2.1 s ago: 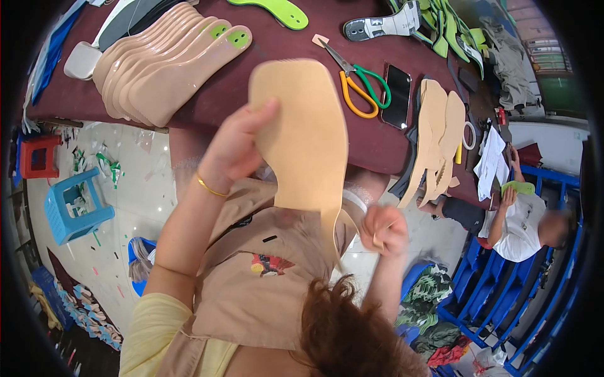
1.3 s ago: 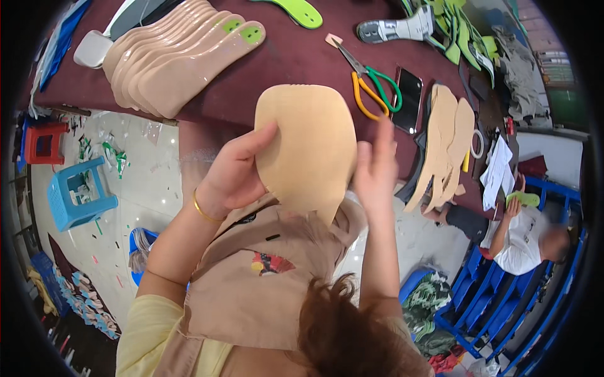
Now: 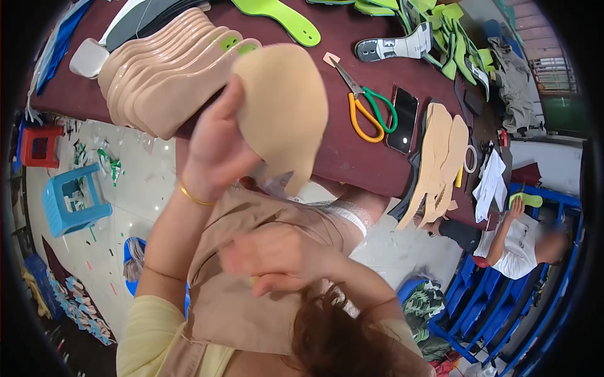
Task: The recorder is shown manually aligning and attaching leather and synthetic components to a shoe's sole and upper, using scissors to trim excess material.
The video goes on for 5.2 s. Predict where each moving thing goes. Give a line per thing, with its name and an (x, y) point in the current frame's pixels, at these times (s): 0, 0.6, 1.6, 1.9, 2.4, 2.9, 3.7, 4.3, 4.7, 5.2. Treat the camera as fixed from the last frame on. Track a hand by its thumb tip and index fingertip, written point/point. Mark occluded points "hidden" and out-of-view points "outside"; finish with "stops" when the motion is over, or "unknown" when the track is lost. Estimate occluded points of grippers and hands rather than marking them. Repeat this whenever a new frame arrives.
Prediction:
beige leather insole cover: (281, 111) (262, 130) (280, 152) (271, 138) (272, 135) (257, 160) (247, 167) (253, 163) (259, 138) (330, 149)
green and white insole board: (396, 46) (443, 73) (324, 170) (312, 165) (312, 162) (296, 169) (282, 164) (287, 154) (297, 151) (292, 177)
left hand: (240, 75)/(294, 73) (215, 108)/(258, 100) (273, 132)/(319, 130) (263, 133)/(314, 129) unknown
right hand: (266, 195)/(274, 149) (460, 80)/(452, 67) (337, 201)/(346, 179) (325, 196)/(334, 175) (324, 191)/(332, 174) (334, 172)/(337, 150) (319, 179)/(297, 167) (320, 187)/(303, 174) (311, 184)/(315, 158) (312, 188)/(314, 163)

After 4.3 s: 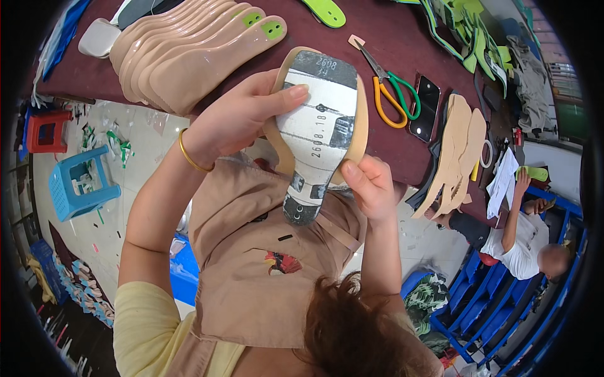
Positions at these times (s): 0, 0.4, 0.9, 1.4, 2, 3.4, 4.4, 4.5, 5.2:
beige leather insole cover: (277, 141) (285, 115) (358, 131) (312, 121) (304, 130) (335, 145) (346, 140) (334, 144) (317, 148)
green and white insole board: (316, 132) (327, 130) (321, 156) (348, 137) (338, 140) (363, 150) (363, 159) (355, 161) (340, 149)
left hand: (310, 91)/(324, 89) (323, 155)/(332, 125) (330, 147)/(340, 111) (339, 159)/(346, 137) (322, 129)/(336, 123) (331, 127)/(355, 134) (356, 165)/(360, 159) (347, 169)/(355, 167) (330, 163)/(335, 152)
right hand: (346, 169)/(328, 155) (337, 165)/(341, 139) (337, 170)/(339, 144) (363, 156)/(363, 132) (368, 152)/(351, 136) (382, 165)/(361, 132) (378, 168)/(348, 140) (376, 170)/(344, 141) (348, 163)/(342, 145)

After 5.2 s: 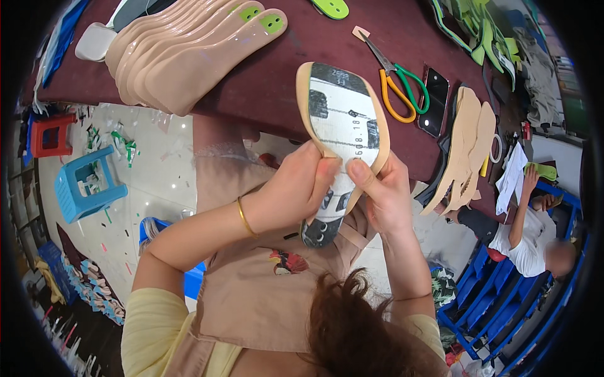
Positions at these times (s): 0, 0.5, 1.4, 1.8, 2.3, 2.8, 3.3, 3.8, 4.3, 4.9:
beige leather insole cover: (321, 146) (321, 141) (379, 151) (335, 157) (332, 144) (332, 144) (305, 143) (289, 114) (287, 132) (304, 61)
green and white insole board: (345, 146) (344, 140) (354, 128) (352, 148) (350, 142) (348, 140) (332, 120) (312, 93) (319, 125) (327, 88)
left hand: (335, 162)/(340, 149) (334, 159)/(342, 139) (338, 125)/(335, 148) (339, 138)/(349, 140) (334, 150)/(343, 143) (352, 173)/(357, 134) (364, 140)/(360, 94) (344, 118)/(344, 85) (329, 126)/(343, 78) (363, 109)/(359, 101)
right hand: (353, 161)/(347, 142) (349, 150)/(347, 135) (349, 150)/(355, 140) (362, 147)/(350, 136) (360, 150)/(351, 137) (361, 157)/(351, 141) (362, 147)/(349, 136) (350, 175)/(348, 140) (334, 153)/(332, 122) (362, 119)/(369, 108)

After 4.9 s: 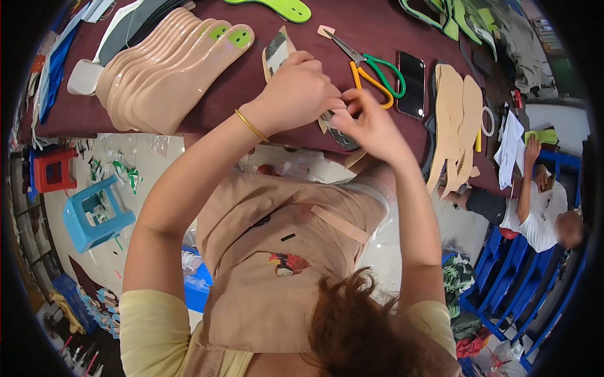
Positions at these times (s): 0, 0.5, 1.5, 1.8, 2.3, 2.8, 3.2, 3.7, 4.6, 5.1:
beige leather insole cover: (274, 68) (271, 71) (302, 140) (317, 161) (300, 185) (300, 186) (282, 156) (237, 144) (253, 107) (238, 83)
green and white insole board: (300, 90) (308, 92) (317, 136) (283, 185) (277, 205) (269, 202) (262, 183) (243, 118) (284, 86) (290, 105)
left hand: (337, 103)/(333, 96) (339, 104)/(333, 99) (344, 136)/(340, 118) (310, 184)/(321, 164) (295, 207)/(312, 181) (293, 204)/(311, 185) (280, 174)/(299, 153) (239, 100)/(260, 73) (327, 70)/(344, 47) (328, 110)/(323, 102)
right hand: (338, 113)/(345, 101) (355, 125)/(357, 128) (396, 187)/(400, 182) (358, 184)/(354, 148) (341, 199)/(338, 191) (339, 209)/(337, 197) (331, 206)/(334, 206) (293, 196)/(286, 178) (292, 207)/(286, 201) (344, 125)/(345, 98)

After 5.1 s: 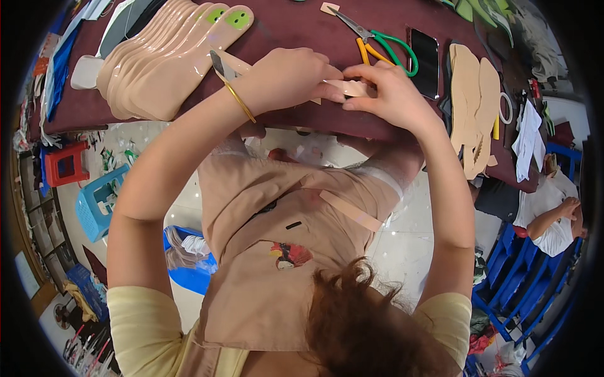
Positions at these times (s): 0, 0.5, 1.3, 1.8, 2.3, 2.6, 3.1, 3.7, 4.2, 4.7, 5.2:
beige leather insole cover: (236, 64) (359, 92) (299, 93) (283, 170) (269, 181) (276, 151) (247, 147) (261, 151) (287, 153) (287, 178) (284, 186)
green and white insole board: (293, 85) (292, 97) (290, 127) (282, 138) (271, 156) (261, 163) (237, 173) (249, 173) (264, 129) (274, 140) (292, 122)
scissors with green and yellow handles: (371, 41) (371, 41) (371, 41) (371, 41) (371, 41) (367, 41) (320, 113) (319, 114) (346, 5) stops
left hand: (334, 88)/(328, 81) (336, 97)/(315, 83) (294, 126)/(269, 122) (287, 102)/(292, 112) (298, 116)/(298, 132) (267, 79)/(286, 93) (240, 69)/(259, 82) (254, 76)/(269, 92) (238, 80)/(263, 83) (256, 85)/(291, 95) (282, 89)/(314, 103)
right hand: (351, 105)/(352, 76) (400, 92)/(403, 92) (370, 126)/(374, 128) (317, 122)/(320, 125) (312, 135)/(311, 132) (386, 63)/(391, 45) (326, 152)/(342, 83) (322, 148)/(332, 97) (270, 105)/(293, 101) (309, 102)/(315, 102) (295, 107)/(310, 121)

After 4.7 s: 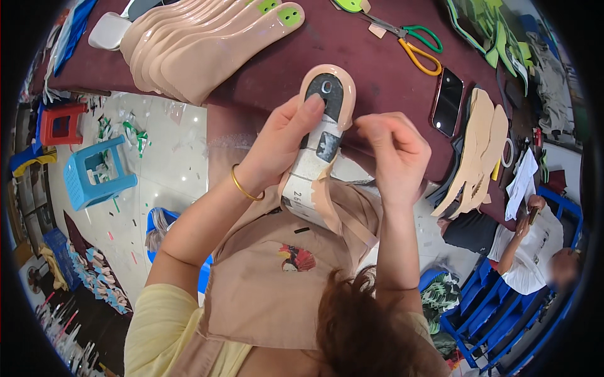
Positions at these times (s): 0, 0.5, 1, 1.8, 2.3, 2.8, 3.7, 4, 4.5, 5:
beige leather insole cover: (323, 190) (311, 195) (287, 204) (322, 192) (310, 209) (351, 171) (345, 169) (350, 70) (277, 107) (337, 87)
green and white insole board: (316, 151) (330, 135) (337, 146) (369, 157) (376, 171) (339, 154) (340, 156) (352, 84) (347, 85) (351, 81)
scissors with green and yellow handles: (407, 38) (407, 38) (407, 38) (407, 38) (407, 38) (407, 38) (407, 38) (411, 36) (433, 40) (399, 35)
left hand: (314, 94)/(339, 110) (330, 102)/(352, 120) (346, 114)/(363, 143) (349, 149)/(346, 147) (358, 148)/(362, 178) (342, 107)/(365, 130) (345, 127)/(347, 148) (343, 95)/(325, 91) (346, 102)/(345, 76) (318, 103)/(307, 70)
right hand: (356, 122)/(359, 123) (340, 122)/(348, 138) (362, 121)/(359, 128) (412, 113)/(392, 125) (426, 125)/(404, 143) (377, 122)/(348, 113) (388, 115)/(347, 109) (416, 60)/(413, 56) (429, 45)/(413, 53) (404, 40)/(387, 55)

